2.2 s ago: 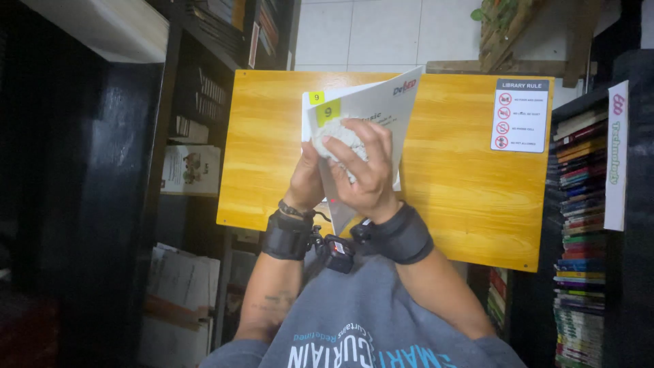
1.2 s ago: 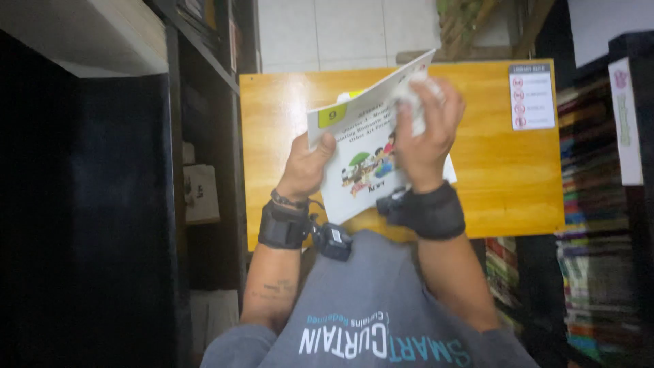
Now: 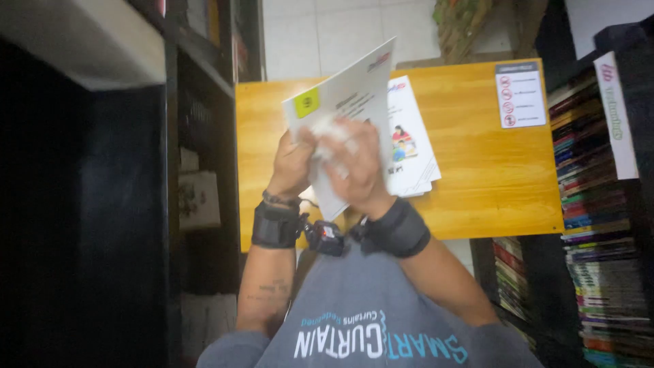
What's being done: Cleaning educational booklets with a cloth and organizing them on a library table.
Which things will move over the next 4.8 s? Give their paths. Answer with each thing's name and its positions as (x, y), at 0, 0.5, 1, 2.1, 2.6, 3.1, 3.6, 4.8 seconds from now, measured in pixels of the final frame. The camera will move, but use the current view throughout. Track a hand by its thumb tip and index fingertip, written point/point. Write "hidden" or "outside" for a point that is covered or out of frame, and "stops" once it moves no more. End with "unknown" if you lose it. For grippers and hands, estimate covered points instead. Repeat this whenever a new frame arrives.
white Music booklet: (342, 131) (348, 126) (342, 121) (349, 116) (354, 121) (352, 129) (354, 120) (359, 110)
white cleaning cloth: (332, 140) (329, 148) (324, 149) (366, 119) (371, 115) (391, 113) (367, 120) (341, 135)
left hand: (305, 131)/(328, 117) (280, 121)/(326, 103) (285, 131)/(322, 101) (315, 137)/(332, 120) (316, 139)/(333, 125) (313, 142)/(329, 130) (318, 136)/(336, 121) (302, 126)/(332, 97)
right hand: (333, 158)/(327, 132) (330, 166)/(320, 145) (330, 169)/(314, 148) (360, 135)/(356, 111) (365, 134)/(363, 108) (382, 122)/(386, 98) (366, 135)/(364, 110) (340, 157)/(328, 138)

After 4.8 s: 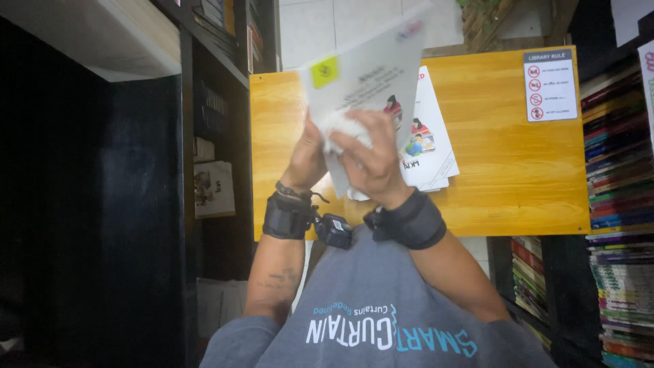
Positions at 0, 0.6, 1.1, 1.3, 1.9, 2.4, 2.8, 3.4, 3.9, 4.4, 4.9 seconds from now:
white Music booklet: (363, 104) (376, 106) (366, 107) (357, 108) (360, 118) (366, 110) (371, 104) (371, 103) (369, 97) (361, 99) (359, 113)
white cleaning cloth: (345, 131) (349, 124) (360, 121) (384, 112) (410, 105) (378, 117) (347, 133) (349, 131) (342, 137) (338, 138) (397, 107)
left hand: (305, 123)/(335, 91) (321, 135)/(347, 106) (322, 127)/(336, 110) (314, 130)/(329, 113) (311, 136)/(328, 120) (318, 132)/(336, 113) (305, 121)/(345, 100) (312, 122)/(348, 110) (307, 117)/(341, 100) (299, 131)/(335, 101) (313, 136)/(330, 116)
right hand: (345, 153)/(331, 134) (349, 145)/(337, 124) (364, 137)/(356, 116) (378, 126)/(373, 104) (395, 115)/(395, 93) (371, 134)/(364, 112) (345, 153)/(335, 133) (350, 156)/(332, 139) (346, 158)/(329, 142) (342, 161)/(323, 145) (382, 125)/(378, 104)

